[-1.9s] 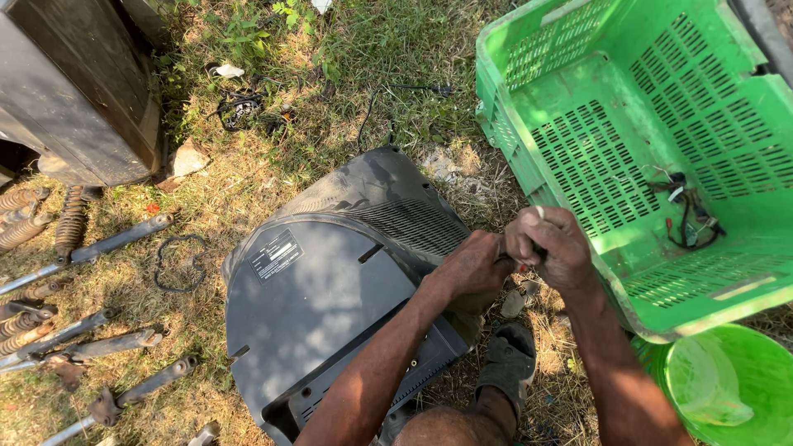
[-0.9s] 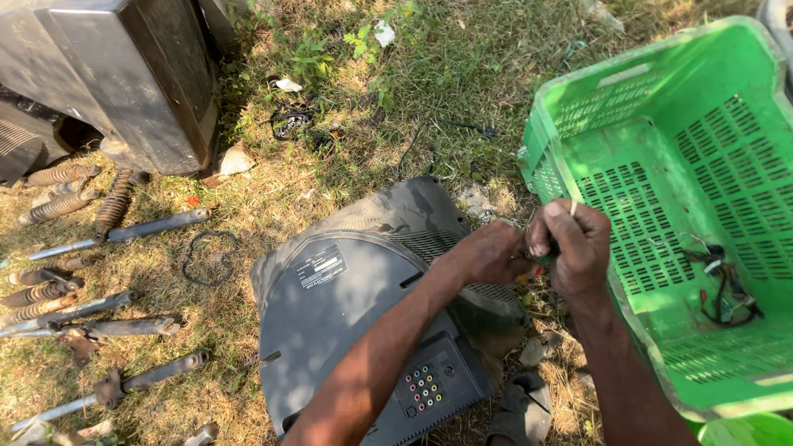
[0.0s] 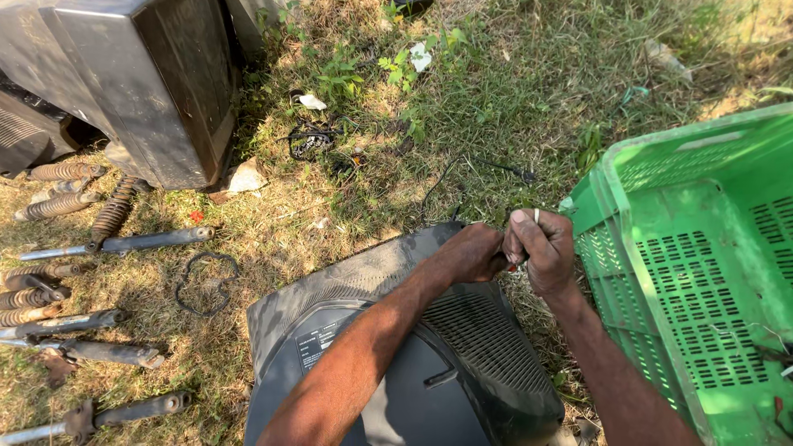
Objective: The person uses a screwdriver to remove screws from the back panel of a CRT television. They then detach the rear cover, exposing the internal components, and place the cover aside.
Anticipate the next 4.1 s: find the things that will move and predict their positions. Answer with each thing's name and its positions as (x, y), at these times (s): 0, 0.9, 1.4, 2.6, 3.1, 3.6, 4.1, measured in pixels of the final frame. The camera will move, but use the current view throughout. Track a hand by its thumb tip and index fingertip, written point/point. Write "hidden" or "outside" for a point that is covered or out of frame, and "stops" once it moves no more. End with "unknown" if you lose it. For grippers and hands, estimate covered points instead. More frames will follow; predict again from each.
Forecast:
green-handled screwdriver with yellow shaft: (518, 256) (510, 254) (501, 260) (495, 248) (510, 215) (492, 194) (525, 215)
left hand: (504, 262)/(501, 261) (501, 266)/(499, 264) (497, 274)/(492, 269) (490, 276)/(488, 259) (497, 230)/(507, 209) (475, 213)/(477, 208) (468, 236)/(460, 229)
right hand: (520, 217)/(518, 248) (512, 212)/(515, 246) (494, 225)/(493, 255) (483, 268)/(494, 240) (489, 233)/(499, 210) (473, 212)/(480, 194) (511, 220)/(521, 203)

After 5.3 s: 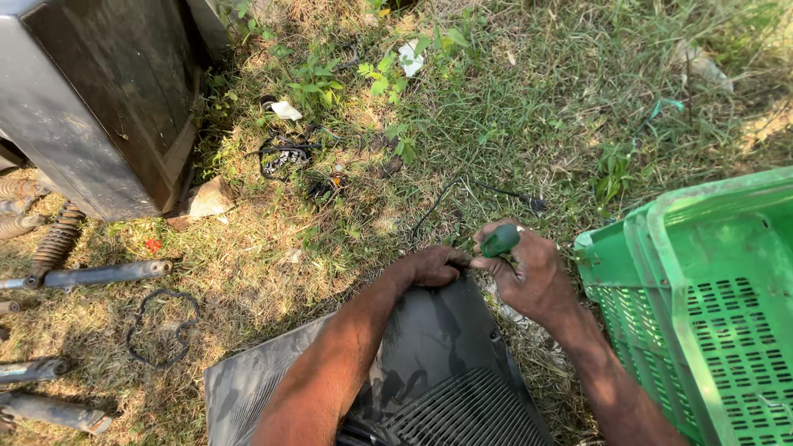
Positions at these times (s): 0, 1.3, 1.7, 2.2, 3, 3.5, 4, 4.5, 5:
green-handled screwdriver with yellow shaft: (493, 247) (457, 249) (515, 357) hidden outside outside hidden hidden hidden
dark grey TV rear cover: (378, 396) (378, 396) (382, 395) (381, 417) (381, 390) (392, 365) (388, 354) (406, 348) (371, 352)
CRT TV body with circuit board: hidden hidden (381, 412) outside (382, 416) (379, 410) (379, 388) (396, 381) (375, 411)
left hand: (455, 276)/(474, 264) (454, 275)/(455, 274) (397, 261)/(415, 236) outside/(414, 403) outside/(302, 436) outside outside outside outside/(248, 443)
right hand: (474, 261)/(481, 238) (446, 267)/(459, 245) (540, 284)/(557, 265) (404, 441)/(391, 389) (498, 369)/(526, 350) (538, 434)/(568, 413) (541, 391)/(579, 386) (547, 371)/(590, 380) (518, 370)/(564, 372)

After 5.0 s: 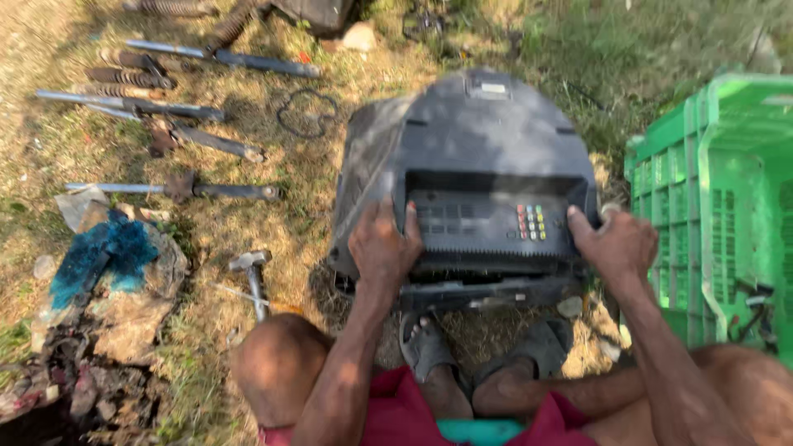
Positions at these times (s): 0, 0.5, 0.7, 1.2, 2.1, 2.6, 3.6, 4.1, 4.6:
dark grey TV rear cover: (477, 173) (450, 202) (456, 214) (446, 214) (443, 223) (446, 224) (462, 189) (427, 246) (418, 250)
CRT TV body with circuit board: (468, 211) (454, 234) (463, 240) (455, 238) (453, 238) (446, 236) (436, 231) (423, 258) (418, 257)
left hand: (408, 209)/(386, 197) (348, 232)/(329, 222) (350, 244)/(332, 233) (351, 249)/(334, 236) (348, 261)/(329, 250) (368, 251)/(335, 233) (391, 177)/(362, 159) (248, 307)/(241, 296) (355, 334)/(371, 325)
right hand: (570, 216)/(597, 230) (510, 261)/(531, 282) (504, 268)/(528, 288) (559, 304)/(546, 310) (568, 316)/(561, 320) (549, 286)/(529, 288) (565, 306)/(547, 303) (530, 315)/(503, 318) (534, 314)/(507, 323)

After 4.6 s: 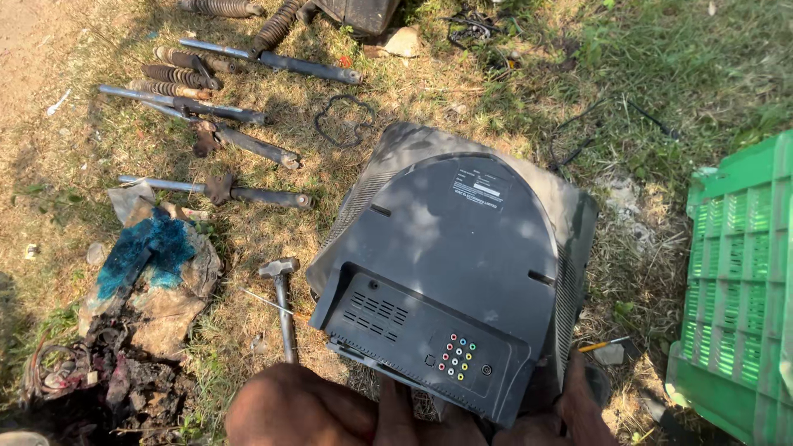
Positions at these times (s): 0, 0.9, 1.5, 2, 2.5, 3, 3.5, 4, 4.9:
green-handled screwdriver with yellow shaft: (587, 348) (587, 348) (587, 348) (587, 348) (587, 348) (545, 344) (484, 235) stops
dark grey TV rear cover: (452, 270) (425, 139) (426, 137) (420, 134) (401, 155) stops
CRT TV body with circuit board: (452, 279) (435, 162) (444, 159) (432, 153) (412, 175) (419, 181) stops
left hand: (380, 346)/(397, 338) (288, 186)/(300, 187) (457, 190)/(435, 142) (450, 205)/(435, 160) (408, 224)/(379, 190) (456, 297)/(464, 279) (489, 228)/(492, 217) (486, 227)/(492, 219) (483, 229)/(487, 219)
right hand: (572, 346)/(541, 351) (458, 268)/(431, 272) (552, 235)/(558, 218) (556, 210)/(554, 198) (519, 293)/(524, 291) (500, 345)/(483, 329) (484, 208)/(488, 192) (481, 210)/(487, 197) (481, 216)/(482, 198)

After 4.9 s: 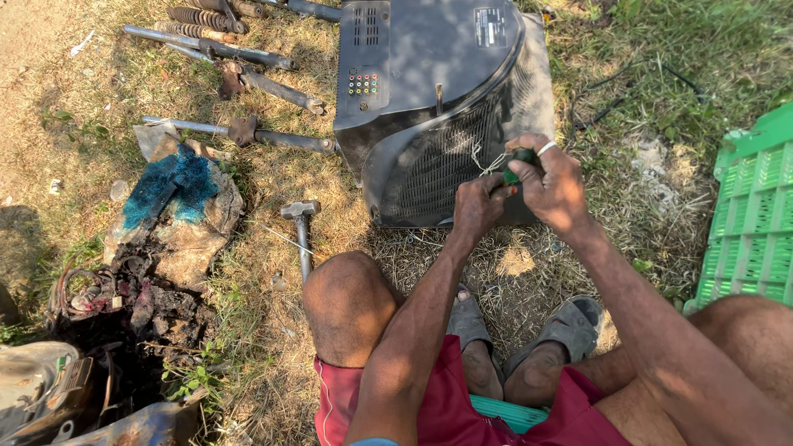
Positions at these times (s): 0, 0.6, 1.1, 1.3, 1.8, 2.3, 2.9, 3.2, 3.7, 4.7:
green-handled screwdriver with yellow shaft: (514, 172) (515, 182) (516, 185) (511, 189) (509, 195) (525, 204) (534, 261) (528, 261) (516, 270) (516, 270)
left hand: (505, 186)/(510, 177) (502, 197)/(506, 188) (501, 195)/(505, 183) (501, 195)/(504, 185) (503, 202)/(503, 194) (493, 216)/(482, 206) (377, 212)/(377, 217) (373, 213)/(376, 218) (365, 220)/(372, 223) (380, 214)/(381, 222)
right hand: (510, 163)/(513, 144) (508, 175)/(502, 148) (512, 175)/(505, 154) (511, 183)/(501, 152) (509, 189)/(490, 164) (524, 192)/(521, 160) (571, 226)/(572, 228) (550, 227)/(553, 233) (560, 216)/(539, 220) (577, 215)/(563, 219)

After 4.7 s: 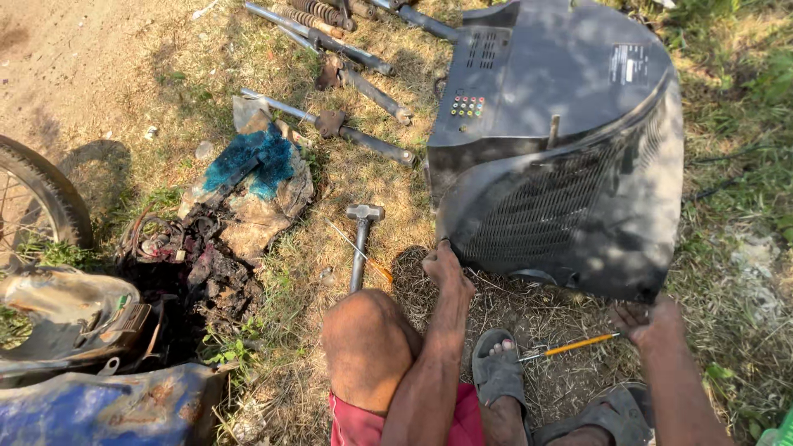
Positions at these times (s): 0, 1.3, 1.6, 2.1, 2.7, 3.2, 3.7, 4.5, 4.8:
dark grey TV rear cover: (555, 136) (571, 153) (614, 199) (639, 205) (732, 158) (771, 170) (744, 162) (709, 114) (737, 114)
CRT TV body with circuit board: (551, 167) (545, 195) (521, 232) (548, 248) (600, 222) stops
left hand: (445, 239)/(442, 247) (506, 191)/(497, 172) (632, 270)/(622, 246) (529, 192)/(517, 196) (648, 125)/(625, 123) (685, 112)/(672, 105) (657, 87)/(655, 92) (496, 79)/(498, 82) (534, 60)/(538, 63)
right hand: (658, 294)/(640, 293) (530, 189)/(517, 177) (663, 248)/(632, 228) (667, 286)/(640, 257) outside/(781, 194) outside (734, 326)/(745, 344) outside outside

